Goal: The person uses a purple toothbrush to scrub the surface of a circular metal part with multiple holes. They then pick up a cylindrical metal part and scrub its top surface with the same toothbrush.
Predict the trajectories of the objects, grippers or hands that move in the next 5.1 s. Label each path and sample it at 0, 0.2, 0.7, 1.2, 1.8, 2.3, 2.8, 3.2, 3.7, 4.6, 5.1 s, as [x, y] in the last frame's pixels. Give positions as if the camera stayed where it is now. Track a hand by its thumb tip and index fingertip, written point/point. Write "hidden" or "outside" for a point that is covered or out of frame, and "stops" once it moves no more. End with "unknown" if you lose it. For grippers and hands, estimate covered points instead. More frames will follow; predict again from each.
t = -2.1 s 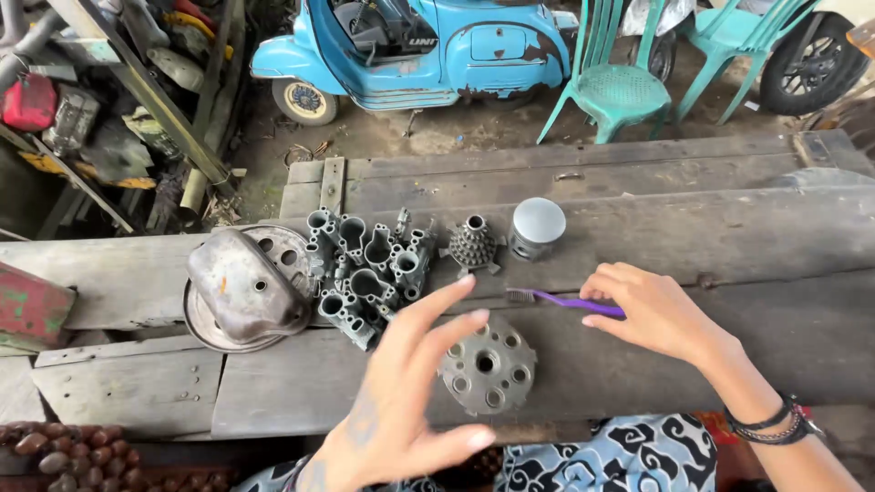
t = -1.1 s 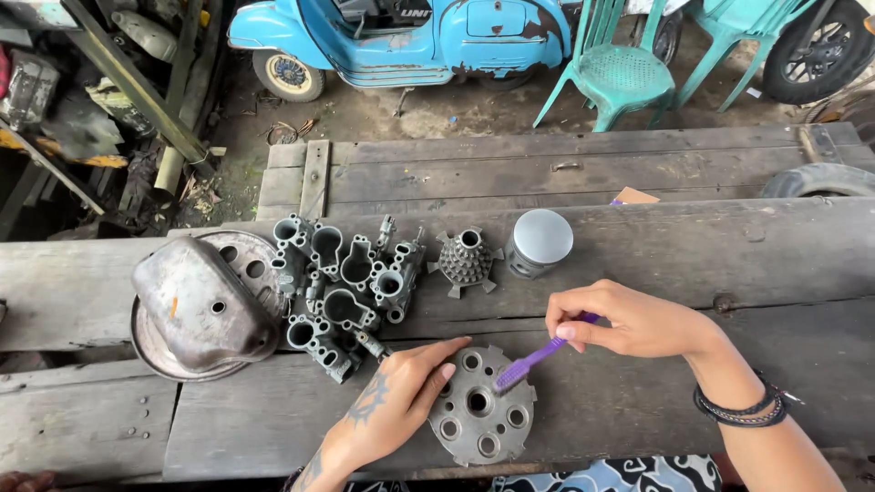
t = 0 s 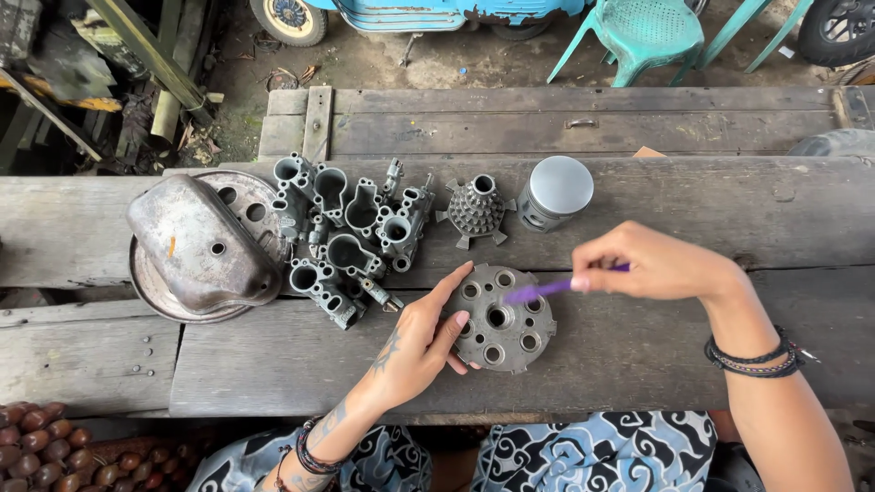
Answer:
purple toothbrush: [567, 284] [573, 266] [562, 288] [557, 296] [574, 318] [585, 319] [598, 308] [591, 321] [599, 311] [590, 308] [570, 332]
left hand: [465, 316]/[473, 266] [463, 318]/[471, 267] [463, 316]/[474, 271] [447, 311]/[467, 270] [449, 318]/[453, 290] [450, 317]/[454, 287] [451, 321]/[457, 285] [451, 321]/[458, 290] [451, 321]/[457, 287] [450, 319]/[453, 281] [447, 318]/[451, 277]
right hand: [571, 285]/[595, 298] [578, 271]/[599, 288] [565, 284]/[572, 298] [562, 296]/[556, 292] [565, 319]/[551, 302] [568, 317]/[565, 311] [580, 310]/[569, 307] [569, 326]/[563, 319] [579, 316]/[572, 304] [576, 309]/[563, 303] [563, 325]/[549, 320]

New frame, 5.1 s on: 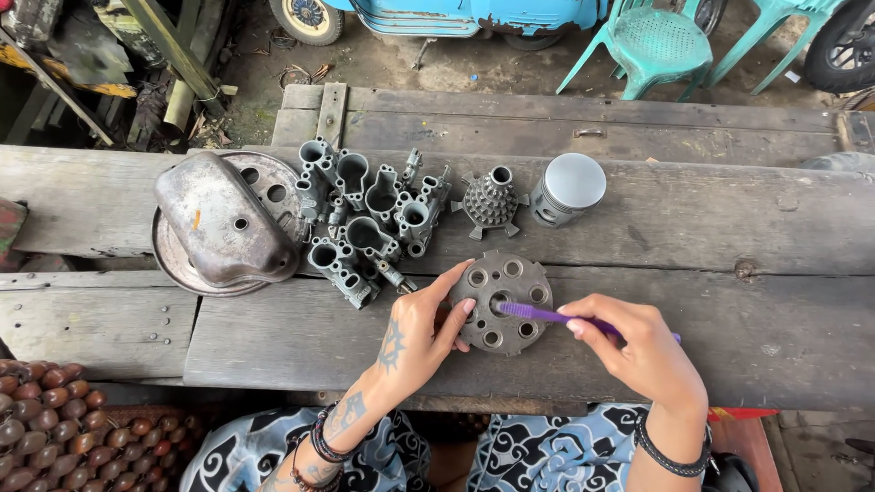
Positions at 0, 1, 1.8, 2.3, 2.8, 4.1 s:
purple toothbrush: [582, 323] [550, 370] [552, 408] [555, 292] [565, 275] [582, 273]
round metal plate with holes: [500, 303] [500, 309] [495, 325] [494, 323] [492, 312] [497, 314]
left hand: [465, 303]/[470, 265] [469, 305]/[475, 272] [461, 311]/[468, 307] [461, 302]/[476, 288] [453, 295]/[471, 273] [465, 303]/[476, 273]
right hand: [576, 316]/[562, 310] [555, 398]/[552, 363] [550, 424]/[550, 383] [578, 289]/[565, 283] [545, 299]/[550, 284] [571, 275]/[574, 279]

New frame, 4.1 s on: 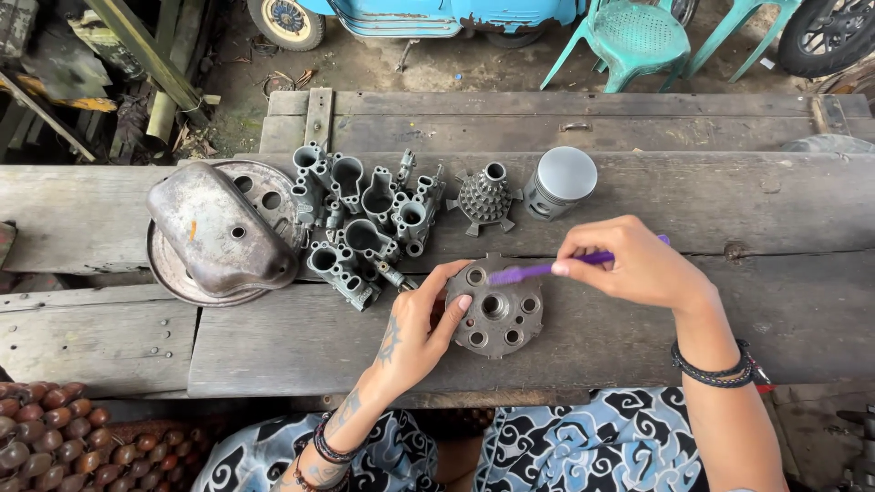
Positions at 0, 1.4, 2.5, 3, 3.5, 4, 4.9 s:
purple toothbrush: [574, 261] [590, 246] [579, 253] outside outside outside [715, 483]
round metal plate with holes: [494, 306] [494, 307] [497, 308] [686, 467] outside [621, 486] [613, 478]
left hand: [461, 296]/[471, 267] [464, 298]/[474, 266] [470, 301]/[478, 274] [667, 467]/[670, 421] [561, 471]/[566, 455] [527, 388]/[523, 402] [542, 414]/[545, 416]
right hand: [564, 264]/[567, 268] [572, 253]/[576, 258] [575, 257]/[578, 259] [738, 473]/[722, 465] outside outside/[683, 449] [674, 477]/[665, 439]

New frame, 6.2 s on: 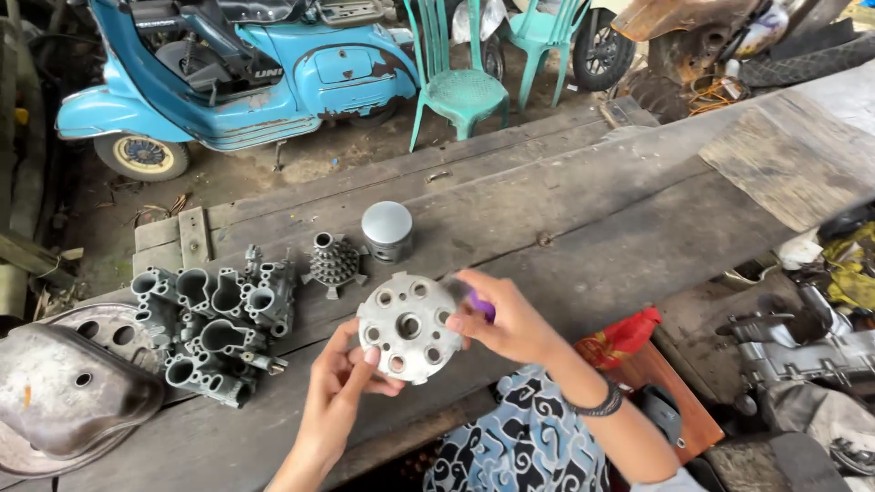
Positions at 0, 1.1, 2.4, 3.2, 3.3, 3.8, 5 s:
purple toothbrush: [479, 303] [401, 293] [427, 284] [427, 282] [428, 303] [432, 297] [437, 285]
round metal plate with holes: [409, 327] [366, 348] stops
left hand: [376, 351]/[379, 327] [339, 340]/[364, 336] [341, 348]/[345, 328] stops
right hand: [448, 314]/[444, 287] [407, 286]/[411, 296] [431, 278]/[442, 291] [425, 288]/[443, 287] [426, 302]/[447, 301] [433, 298]/[453, 300] [440, 290]/[453, 294]

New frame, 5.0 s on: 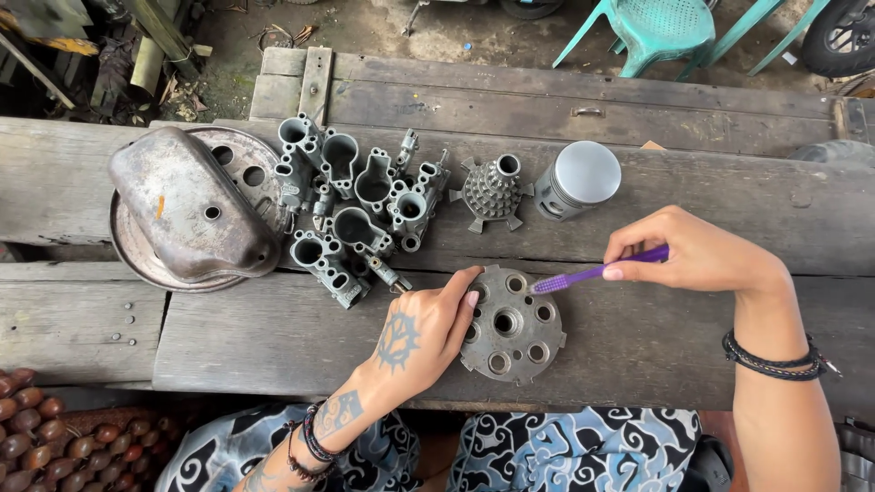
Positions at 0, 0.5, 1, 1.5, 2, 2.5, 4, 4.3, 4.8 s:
purple toothbrush: [602, 271] [618, 159] [860, 176] [702, 283] [523, 294] [577, 325] [659, 310] [608, 328] [600, 291]
round metal plate with holes: [507, 324] [519, 328] [602, 245] [593, 236] stops
cylindrical metal piston: [578, 180] [578, 179] [742, 203] [641, 297] [507, 308] [502, 317] [480, 299] [488, 312] [489, 307]
left hand: [470, 295]/[477, 273] [487, 300]/[504, 290] [566, 247]/[558, 243] [545, 297]/[523, 244] [521, 377]/[504, 273] [522, 365]/[503, 278] [503, 340]/[476, 259] [507, 352]/[484, 268] [505, 340]/[484, 263]
right hand: [604, 280]/[614, 289] [568, 218]/[604, 134] [719, 235]/[786, 177] [629, 339]/[679, 267] [510, 349]/[520, 272] [600, 340]/[582, 318] [636, 316]/[660, 303] [604, 344]/[601, 319] [602, 298]/[577, 281]

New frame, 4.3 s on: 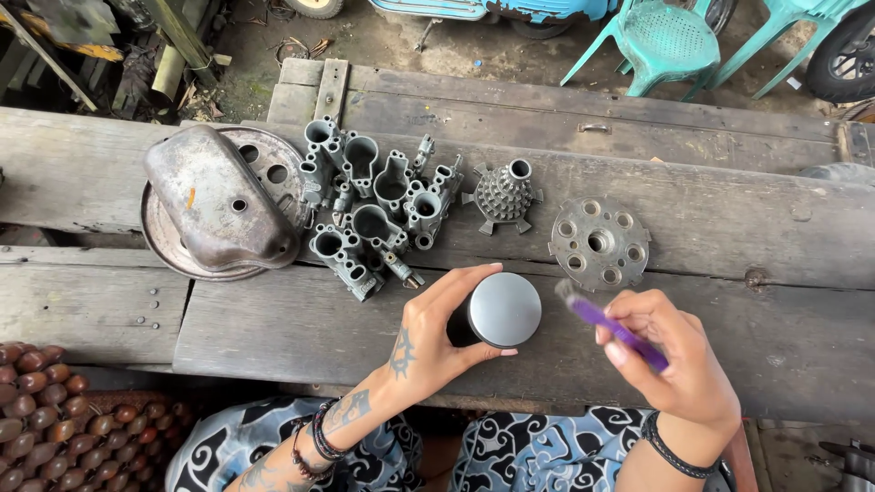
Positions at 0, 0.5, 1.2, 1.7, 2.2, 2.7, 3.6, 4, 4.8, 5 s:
purple toothbrush: [615, 329] [608, 292] [614, 303] [627, 302] [601, 316] [605, 317] [619, 310] [592, 336] [620, 312] [606, 326]
cylindrical metal piston: [499, 310] [500, 306] [504, 312] [503, 314] [504, 318] [505, 321] [510, 324] stops
left hand: [517, 349]/[497, 267] [515, 337]/[497, 262] [515, 336]/[503, 271] [511, 336]/[501, 273] [514, 341]/[504, 278] [529, 358]/[506, 278] [522, 350]/[512, 286] stops
right hand: [611, 345]/[608, 321] [610, 299]/[586, 283] [611, 297]/[612, 310] [606, 295]/[615, 305] [588, 306]/[596, 314] [589, 309]/[593, 318] [591, 310]/[601, 316] [574, 328]/[591, 334] [594, 309]/[605, 320] [587, 317]/[599, 327]

